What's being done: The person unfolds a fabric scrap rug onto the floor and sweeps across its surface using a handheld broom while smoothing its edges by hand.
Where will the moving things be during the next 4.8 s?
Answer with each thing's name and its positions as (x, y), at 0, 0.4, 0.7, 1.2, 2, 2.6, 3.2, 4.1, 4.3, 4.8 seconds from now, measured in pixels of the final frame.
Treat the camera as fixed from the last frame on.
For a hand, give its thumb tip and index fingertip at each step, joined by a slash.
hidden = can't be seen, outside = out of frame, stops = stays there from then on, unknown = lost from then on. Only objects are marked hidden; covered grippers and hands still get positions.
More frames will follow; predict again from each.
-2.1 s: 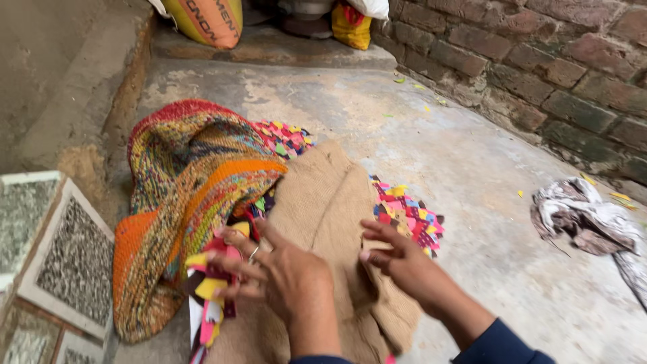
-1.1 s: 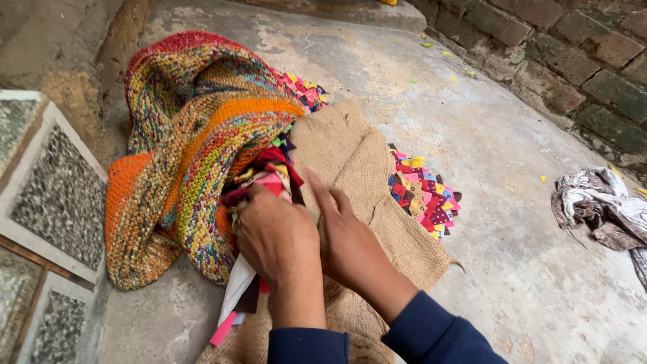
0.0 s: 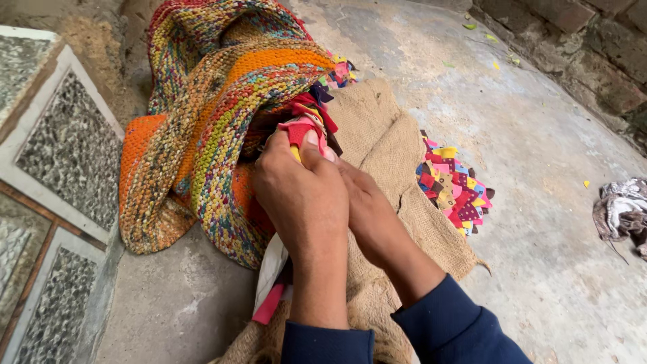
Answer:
multicolored fabric scrap rug: (308, 126) (306, 123) (306, 116) (311, 121) (376, 96) (510, 50) outside hidden outside outside
left hand: (309, 135)/(298, 140) (307, 131)/(295, 135) (299, 117)/(289, 129) (279, 101)/(268, 114) (381, 111)/(355, 107) (477, 134)/(363, 51) outside unknown
right hand: (331, 171)/(310, 166) (309, 195)/(306, 185) (332, 180)/(335, 192) (327, 268)/(342, 207) (370, 242)/(385, 178) outside unknown

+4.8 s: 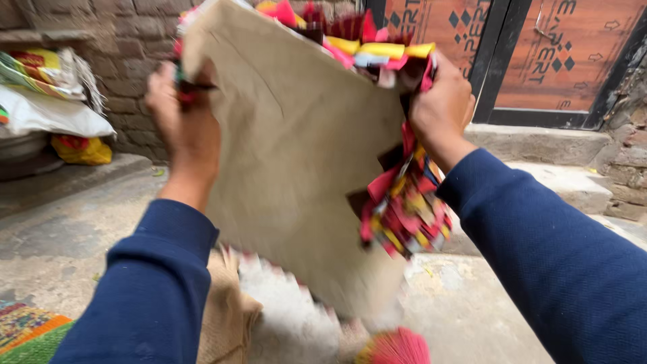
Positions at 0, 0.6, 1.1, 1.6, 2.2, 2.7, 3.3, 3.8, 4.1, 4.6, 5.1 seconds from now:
multicolored fabric scrap rug: (308, 162) (306, 296) (304, 299) (318, 287) (328, 283) (317, 291) (312, 283) (303, 295) stops
tan burlap sack: (227, 308) (227, 308) (227, 308) (227, 308) (227, 308) (227, 308) (227, 308) (185, 307) (195, 309) (123, 336) (155, 350)
pink broom with green handle: (396, 349) (396, 349) (444, 349) (468, 348) (560, 297) (481, 300) (328, 362) (252, 337) (235, 346) outside outside
left hand: (192, 63)/(199, 63) (265, 333)/(269, 322) (353, 343)/(352, 332) (385, 330)/(380, 309) (364, 310)/(359, 292) (339, 344)/(345, 330) (231, 360)/(227, 332) outside/(221, 316) (191, 332)/(190, 309) (154, 338)/(103, 331) outside/(244, 353)
right hand: (406, 68)/(412, 62) (366, 325)/(356, 315) (410, 357)/(410, 331) outside (490, 346)/(501, 321) (434, 342)/(436, 314) outside/(351, 339) (336, 360)/(332, 326) (333, 361)/(327, 328) (305, 358)/(301, 331) outside/(315, 356)

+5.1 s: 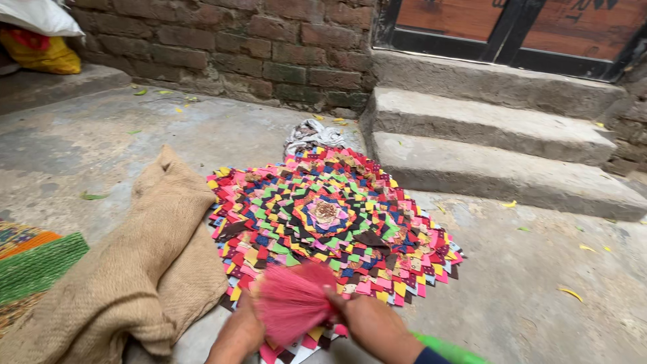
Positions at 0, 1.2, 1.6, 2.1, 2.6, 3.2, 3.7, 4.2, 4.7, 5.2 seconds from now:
pink broom with green handle: (336, 303) (462, 262) (324, 325) (459, 260) (357, 306) (340, 321) (472, 265) (320, 313) (464, 256) (357, 313)
left hand: (258, 316)/(244, 285) (273, 259)/(274, 274) (258, 255)/(254, 268) (286, 269)/(279, 281) (274, 262)/(278, 273) (289, 259)/(286, 264) (300, 263)/(278, 263) (270, 259)/(251, 265) (302, 266)/(279, 265) (292, 269)/(270, 265)
right hand: (337, 319)/(329, 291) (463, 261)/(472, 276) (345, 338)/(318, 311) (457, 266)/(464, 260) (377, 318)/(353, 299) (354, 339)/(330, 309) (477, 267)/(486, 277) (338, 326)/(319, 304) (466, 264)/(468, 263) (379, 329)/(349, 307)

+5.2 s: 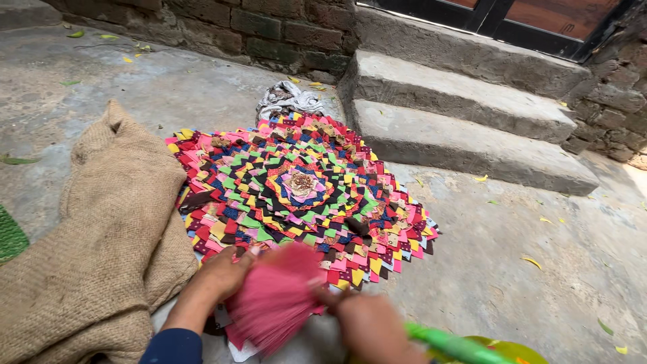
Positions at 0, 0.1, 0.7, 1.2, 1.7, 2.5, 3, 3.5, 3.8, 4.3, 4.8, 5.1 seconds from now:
multicolored fabric scrap rug: (298, 202) (298, 202) (298, 202) (298, 202) (298, 202) (298, 202) (309, 206) (290, 213) (286, 221) (279, 213) stops
pink broom with green handle: (326, 298) (377, 280) (293, 317) (466, 245) (391, 264) (402, 241) (406, 244) (399, 259) (429, 260) (387, 266) (314, 280) (343, 271)
left hand: (254, 251)/(230, 246) (257, 249)/(234, 248) (251, 243)/(225, 240) (262, 271)/(239, 259) (246, 328)/(232, 300) (329, 284)/(310, 255) (317, 267)/(311, 266) (280, 285)/(272, 281) (220, 314)/(213, 302) (242, 291)/(236, 270) (235, 230)/(229, 246) (215, 230)/(213, 254)
right hand: (349, 314)/(318, 291) (392, 294)/(375, 284) (324, 327)/(291, 293) (465, 255)/(464, 246) (407, 276)/(383, 257) (403, 251)/(401, 231) (406, 254)/(406, 233) (400, 268)/(396, 249) (429, 264)/(429, 252) (394, 276)/(387, 262) (319, 295)/(312, 258) (357, 282)/(334, 256)

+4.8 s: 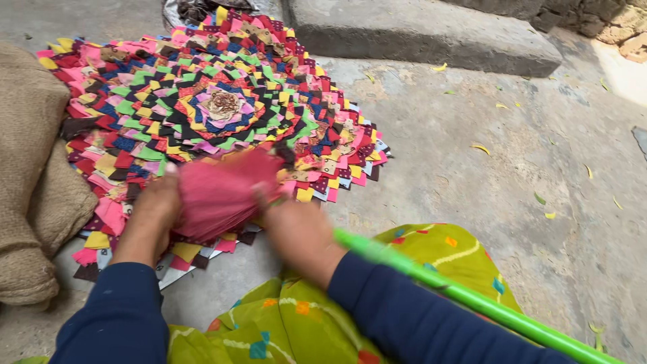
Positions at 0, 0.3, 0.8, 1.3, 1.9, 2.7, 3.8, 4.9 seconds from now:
pink broom with green handle: (268, 202) (299, 188) (283, 203) (362, 160) (271, 183) (346, 134) (238, 179) (249, 192)
left hand: (169, 164)/(170, 184) (143, 166)/(153, 195) (169, 165)/(166, 185) (179, 175)/(164, 184) (185, 175)/(166, 189) (229, 209)/(188, 188) (218, 217)/(197, 224) (180, 177)/(174, 203)
right hand: (276, 216)/(262, 180) (315, 197)/(288, 174) (281, 216)/(276, 195) (359, 168)/(362, 162) (278, 193)/(266, 165) (343, 139)/(351, 135) (242, 186)/(242, 165) (244, 206)/(239, 179)

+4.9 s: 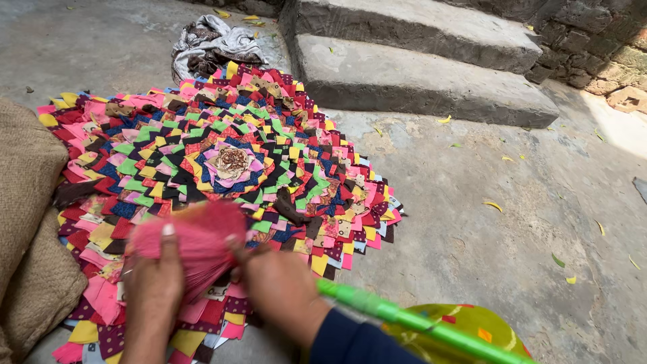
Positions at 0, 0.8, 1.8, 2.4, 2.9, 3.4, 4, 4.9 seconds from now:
pink broom with green handle: (243, 258) (294, 265) (356, 231) (289, 250) (341, 175) (298, 205) (262, 171) (255, 161)
left hand: (166, 234)/(157, 258) (195, 222)/(180, 222) (227, 242)/(208, 241) (183, 238)/(184, 246) (212, 231)/(200, 234) (212, 225)/(204, 228) (213, 221)/(208, 225) (198, 211)/(183, 207)
right hand: (236, 275)/(232, 241) (316, 279)/(296, 250) (369, 240)/(347, 223) (303, 262)/(278, 234) (342, 188)/(340, 164) (298, 215)/(307, 214) (261, 164)/(273, 168) (258, 156)/(261, 157)

